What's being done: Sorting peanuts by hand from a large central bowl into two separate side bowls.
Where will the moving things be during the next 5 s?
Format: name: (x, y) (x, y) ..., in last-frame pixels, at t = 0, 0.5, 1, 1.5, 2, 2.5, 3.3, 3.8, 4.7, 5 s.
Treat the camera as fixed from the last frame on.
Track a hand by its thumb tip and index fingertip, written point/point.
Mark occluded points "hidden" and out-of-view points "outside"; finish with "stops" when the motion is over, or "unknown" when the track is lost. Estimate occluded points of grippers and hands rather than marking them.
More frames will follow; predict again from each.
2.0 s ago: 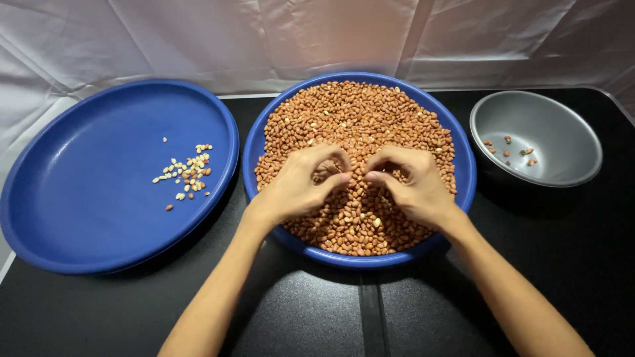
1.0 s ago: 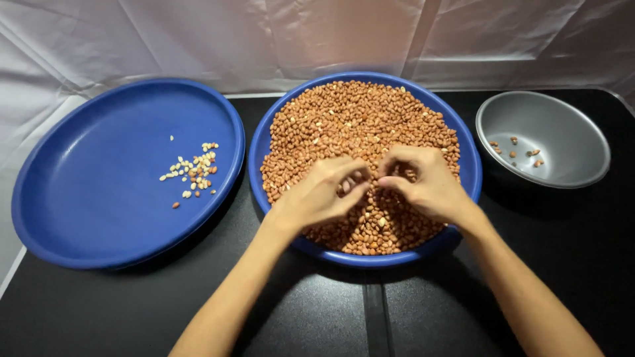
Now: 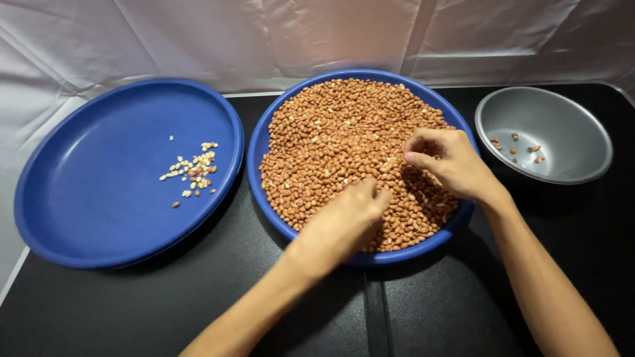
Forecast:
left hand: (365, 207)/(376, 204) (219, 147)/(216, 130) (322, 155)/(326, 144) (351, 161)/(358, 153) (330, 155)/(345, 147) (327, 150)/(325, 140) (325, 150)/(328, 149) (322, 148)/(334, 142) (341, 158)/(347, 155) (342, 159)/(352, 150)
right hand: (403, 158)/(402, 156) (406, 156)/(408, 157) (409, 165)/(394, 147) (383, 164)/(376, 163) (401, 155)/(387, 152) (402, 161)/(387, 147) (374, 123)/(369, 116) (391, 137)/(385, 129) (372, 167)/(366, 161) (372, 166)/(369, 164)

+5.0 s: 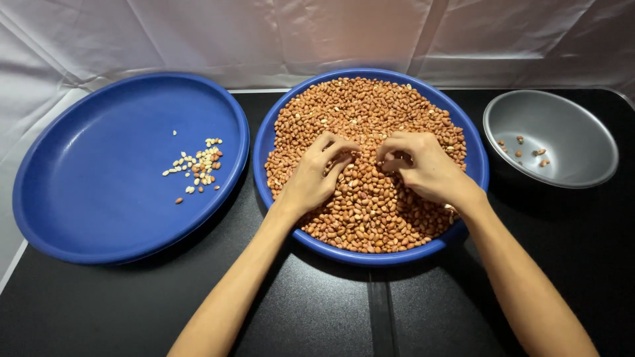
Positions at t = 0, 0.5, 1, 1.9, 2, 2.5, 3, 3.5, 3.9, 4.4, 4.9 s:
left hand: (350, 159)/(361, 151) (366, 179)/(377, 169) (367, 181)/(372, 174) (368, 172)/(375, 162) (367, 169)/(373, 163) (368, 166)/(383, 152) (365, 154)/(373, 146) (213, 137)/(217, 138) (200, 146)/(205, 134) (323, 234)/(331, 161) (347, 188)/(366, 149)
right hand: (381, 168)/(378, 166) (391, 162)/(386, 161) (391, 171)/(384, 168) (375, 179)/(374, 172) (377, 175)/(373, 166) (373, 164)/(380, 117) (372, 139)/(383, 107) (399, 145)/(397, 129) (401, 149)/(396, 135) (405, 227)/(387, 156) (384, 182)/(366, 151)

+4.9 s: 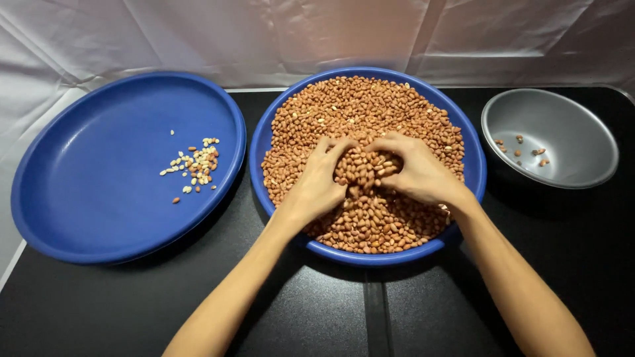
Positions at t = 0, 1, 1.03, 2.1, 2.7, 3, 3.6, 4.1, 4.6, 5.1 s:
left hand: (344, 188)/(363, 148) (335, 154)/(345, 147) (338, 154)/(346, 145) (337, 150)/(344, 147) (344, 157)/(348, 150) (351, 169)/(352, 165) (354, 182)/(355, 174) (351, 173)/(346, 171) (357, 184)/(355, 168) (345, 233)/(342, 221)
right hand: (381, 182)/(363, 150) (411, 162)/(392, 150) (409, 164)/(393, 151) (401, 166)/(395, 167) (393, 177)/(380, 167) (387, 179)/(381, 175) (413, 170)/(388, 167) (379, 176)/(368, 168) (385, 179)/(373, 176) (407, 173)/(405, 175)

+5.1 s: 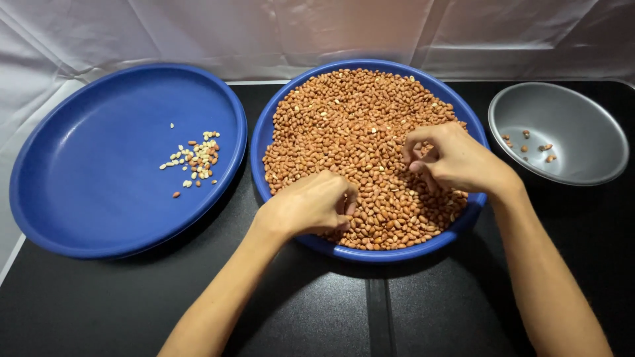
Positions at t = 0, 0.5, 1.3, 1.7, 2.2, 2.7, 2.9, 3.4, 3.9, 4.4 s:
left hand: (347, 229)/(345, 217) (352, 234)/(342, 224) (341, 223)/(344, 216) (349, 233)/(349, 226) (354, 234)/(359, 230) (343, 197)/(346, 186) (352, 183)/(363, 173) (378, 177)/(394, 145) (378, 174)/(389, 161) (373, 173)/(385, 159)
right hand: (412, 168)/(409, 170) (419, 167)/(420, 168) (420, 158)/(409, 170) (426, 174)/(423, 172) (422, 194)/(413, 193) (424, 184)/(409, 191) (386, 181)/(381, 181) (374, 168)/(375, 117) (375, 169)/(380, 100) (390, 142)/(377, 126)

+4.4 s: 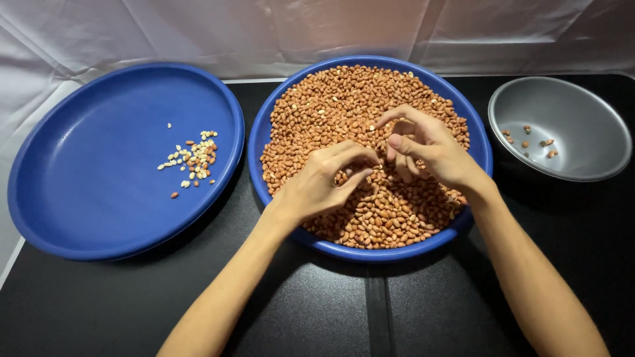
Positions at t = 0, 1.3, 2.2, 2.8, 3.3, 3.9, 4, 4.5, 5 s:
left hand: (371, 171)/(383, 157) (258, 147)/(261, 132) (345, 157)/(351, 130) (357, 156)/(365, 149) (353, 179)/(372, 163) (332, 170)/(356, 142) (336, 170)/(359, 150) (343, 167)/(352, 155) (347, 172)/(360, 148)
right hand: (387, 139)/(375, 124) (420, 159)/(419, 138) (387, 160)/(369, 134) (395, 146)/(383, 156) (412, 157)/(389, 150) (420, 166)/(382, 151) (411, 165)/(381, 147) (395, 168)/(391, 168) (389, 190)/(389, 182)

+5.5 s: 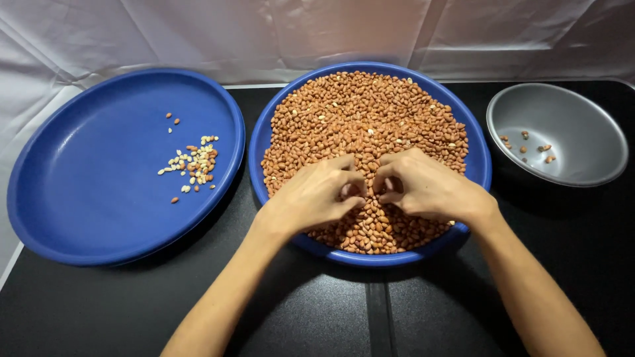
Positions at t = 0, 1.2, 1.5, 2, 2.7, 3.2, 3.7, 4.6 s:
blemished brown peanut: hidden (377, 163) (377, 168) (463, 133) (488, 135) (505, 137) stops
left hand: (357, 203)/(361, 191) (377, 170)/(370, 167) (376, 177)/(371, 170) (365, 212)/(403, 194) (340, 185)/(354, 171) (318, 143)/(313, 141) stops
right hand: (383, 204)/(378, 197) (376, 168)/(376, 164) (378, 172)/(376, 170) (465, 140)/(460, 139) (445, 139)/(438, 123) (411, 156)/(403, 140) (402, 165)/(385, 154) (372, 97)/(375, 86)

